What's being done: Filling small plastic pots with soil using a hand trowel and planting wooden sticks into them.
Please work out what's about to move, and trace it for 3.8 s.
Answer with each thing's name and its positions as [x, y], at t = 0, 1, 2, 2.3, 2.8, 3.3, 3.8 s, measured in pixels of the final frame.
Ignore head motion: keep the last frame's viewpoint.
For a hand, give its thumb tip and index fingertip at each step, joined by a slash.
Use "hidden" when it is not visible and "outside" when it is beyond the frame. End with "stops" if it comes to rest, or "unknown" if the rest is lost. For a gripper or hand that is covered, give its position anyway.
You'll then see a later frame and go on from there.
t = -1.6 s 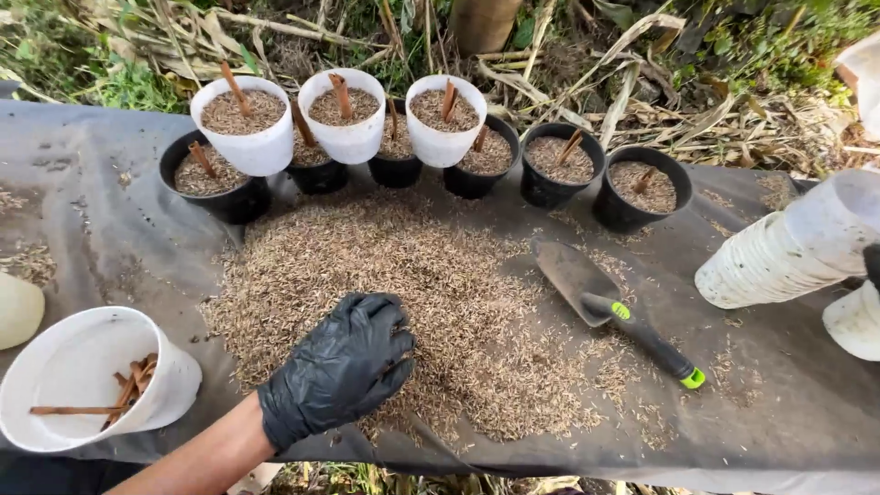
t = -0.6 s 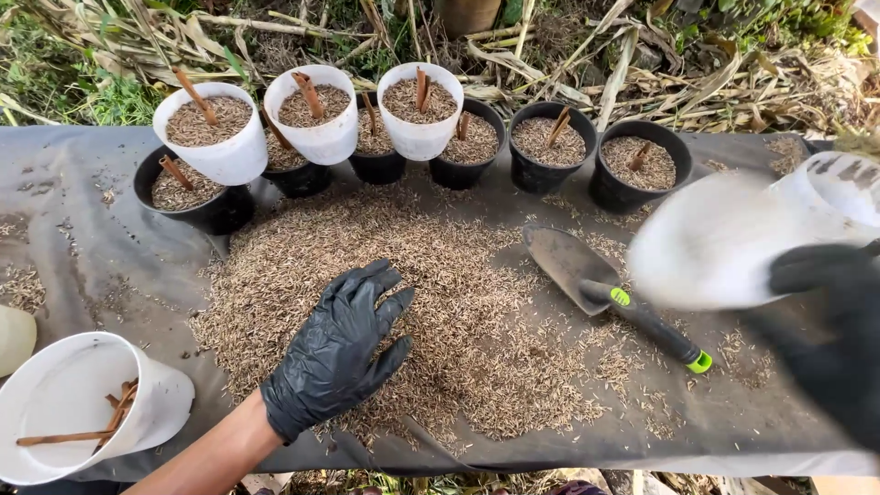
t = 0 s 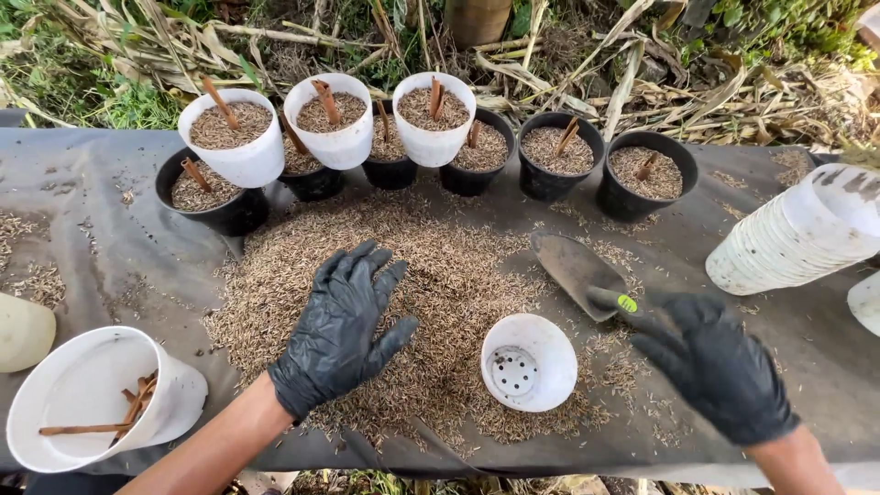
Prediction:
small white plastic pot: [528, 363] [528, 363] [532, 356] [508, 320] [485, 293] [483, 287] [536, 335]
hand trowel with black and green handle: [610, 296] [478, 266] [562, 270] [610, 249] [546, 256] [646, 207] [649, 254]
left hand: [415, 319]/[402, 258] [472, 238]/[470, 223] [515, 408]/[508, 341] [510, 364]/[476, 323] [495, 326]/[469, 253] [489, 327]/[457, 279] [533, 383]/[519, 301]
right hand: [634, 341]/[647, 302] [499, 274]/[504, 266] [599, 284]/[588, 264] [647, 262]/[633, 239] [616, 229]/[591, 236] [703, 195]/[732, 174] [704, 285]/[707, 239]

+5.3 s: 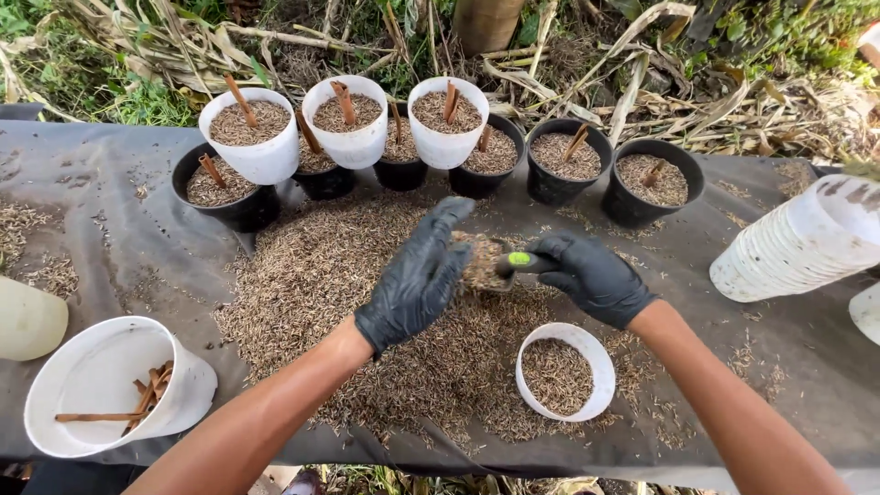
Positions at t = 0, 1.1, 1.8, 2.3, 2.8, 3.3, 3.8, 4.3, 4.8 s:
small white plastic pot: [564, 373] [538, 346] [492, 316] [490, 311] stops
hand trowel with black and green handle: [503, 263] [583, 251] [586, 263] [597, 267] [620, 266] [623, 270] [600, 274] [585, 259] [612, 241]
left hand: [472, 247]/[476, 205] [533, 375]/[517, 351] [484, 355]/[476, 318] [474, 350]/[471, 309] [477, 350]/[469, 305] [473, 351]/[471, 304] [471, 348]/[462, 330] [472, 346]/[464, 312] [471, 340]/[469, 299]
right hand: [536, 276]/[529, 251] [613, 265]/[599, 237] [619, 257]/[589, 246] [625, 267]/[606, 249] [660, 266]/[644, 241] [662, 261]/[650, 255] [643, 272]/[622, 240] [624, 233]/[616, 226] [630, 190]/[649, 220]

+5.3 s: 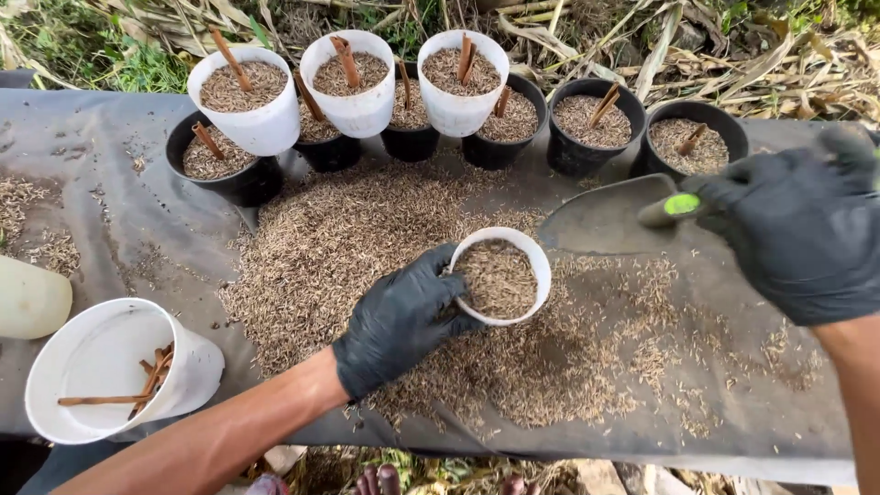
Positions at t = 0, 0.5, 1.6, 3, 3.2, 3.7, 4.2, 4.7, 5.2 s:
small white plastic pot: [499, 276] [467, 229] [505, 292] [442, 225] [457, 239] [495, 259] [492, 270] [596, 325] [602, 327]
hand trowel with black and green handle: [657, 213] [550, 289] [655, 215] [600, 267] [651, 226] [661, 190] [662, 213] [668, 203] [645, 234]
left hand: [473, 318]/[476, 287] [450, 278]/[436, 251] [488, 340]/[480, 298] [432, 271]/[411, 234] [444, 281]/[425, 246] [478, 303]/[467, 268] [470, 310]/[471, 276] [556, 350]/[564, 317] [598, 411]/[617, 332]
right hand: [694, 219]/[692, 185] [572, 290]/[561, 267] [698, 219]/[721, 191] [635, 270]/[626, 250] [693, 241]/[684, 210] [700, 196]/[700, 173] [697, 239]/[710, 198] [709, 227]/[719, 192] [669, 249]/[674, 224]

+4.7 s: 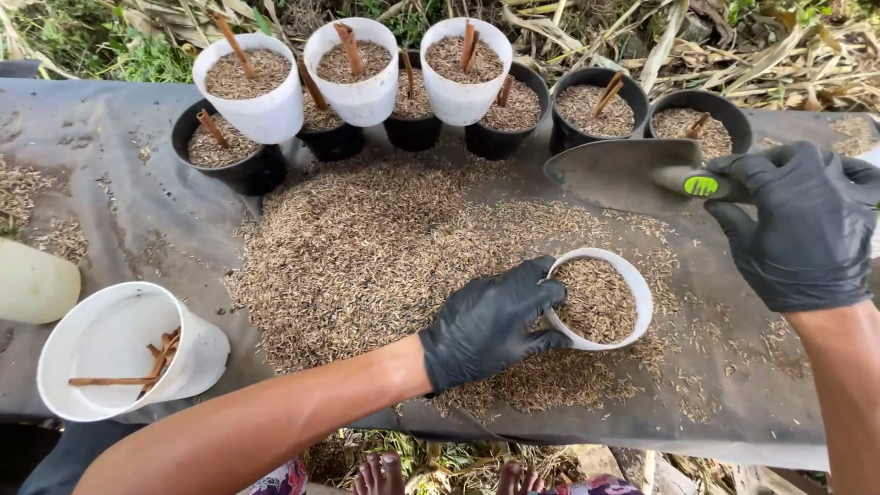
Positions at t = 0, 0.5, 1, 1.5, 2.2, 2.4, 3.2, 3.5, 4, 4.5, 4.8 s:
hand trowel with black and green handle: [671, 179] [646, 211] [572, 238] [572, 238] [575, 237] stops
long brown wooden stick: [110, 381] [110, 381] [110, 381] hidden hidden hidden [211, 181] [588, 239] [668, 253] [640, 273] [631, 282]
left hand: [557, 326]/[565, 293] [597, 384]/[618, 309] [592, 373]/[607, 302] [178, 347]/[179, 310] [181, 383]/[165, 355] [188, 391]/[156, 371] [243, 171]/[243, 150] [568, 200]/[577, 217] [575, 159]/[580, 175] [606, 339]/[596, 234] [614, 334]/[599, 234]
right hand: [712, 205]/[724, 169] [672, 227]/[678, 202] [598, 252]/[596, 227] [600, 257]/[599, 236] [614, 253]/[603, 229] [613, 253]/[602, 232] [640, 221]/[631, 197] [612, 268]/[603, 222] [649, 260]/[652, 257] [616, 278]/[617, 267] [614, 290]/[618, 284]

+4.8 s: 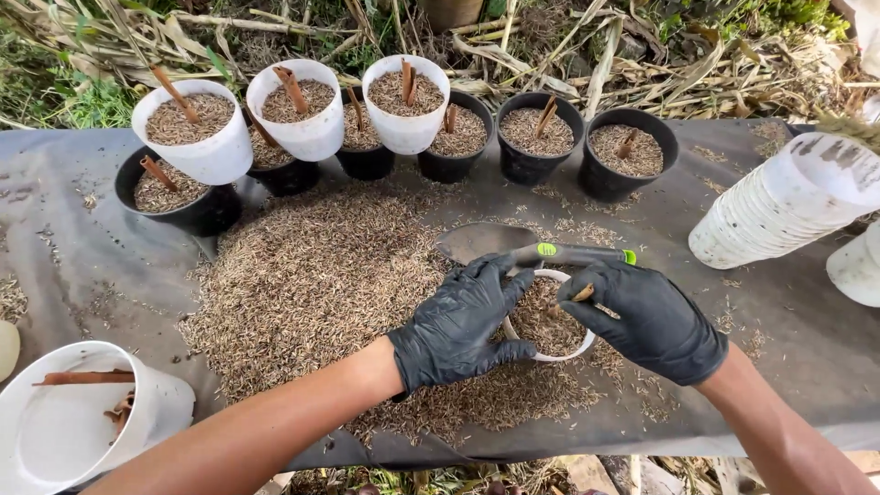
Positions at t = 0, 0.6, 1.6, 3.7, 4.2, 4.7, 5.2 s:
long brown wooden stick: [577, 297] [563, 307] [555, 307] stops
left hand: [563, 351]/[543, 254] [549, 355]/[553, 260] [537, 357]/[536, 290] [512, 355]/[542, 328] [539, 367]/[563, 316] [536, 397]/[561, 326] [552, 384]/[572, 301]
right hand: [565, 306]/[568, 300] [551, 311]/[557, 307] [575, 325]/[572, 288] [552, 386]/[551, 352] [562, 373]/[553, 327] [555, 373]/[545, 335] [560, 375]/[549, 312]

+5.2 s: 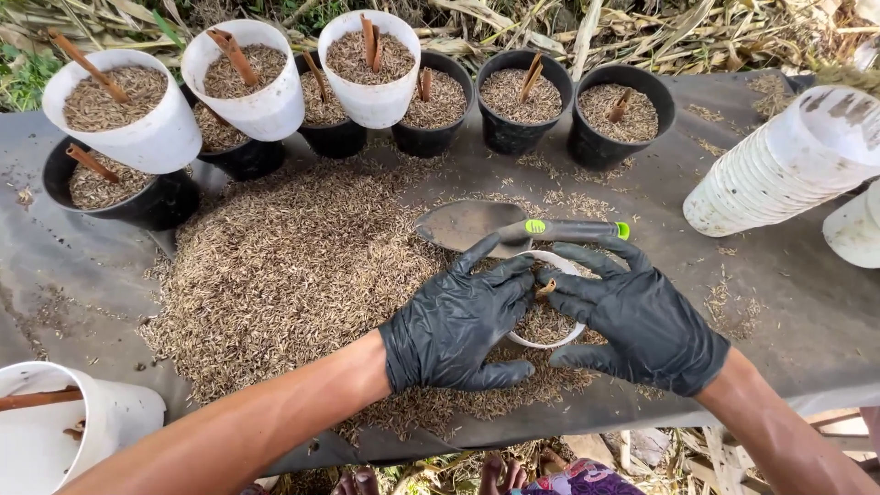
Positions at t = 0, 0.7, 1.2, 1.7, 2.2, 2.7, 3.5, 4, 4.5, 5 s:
left hand: [542, 373]/[561, 281] [546, 372]/[555, 290] [493, 250]/[542, 270] [538, 366]/[545, 319] [534, 360]/[559, 277] [531, 364]/[551, 273] [489, 259]/[504, 291] [514, 280]/[528, 293] [482, 277]/[513, 298] [524, 342]/[523, 317]
right hand: [550, 359]/[537, 292] [551, 358]/[539, 284] [538, 356]/[532, 314] [550, 356]/[549, 307] [541, 358]/[531, 281] [544, 362]/[537, 286] [547, 361]/[558, 341] [541, 351]/[539, 351] [536, 355]/[535, 335] [527, 359]/[526, 338]

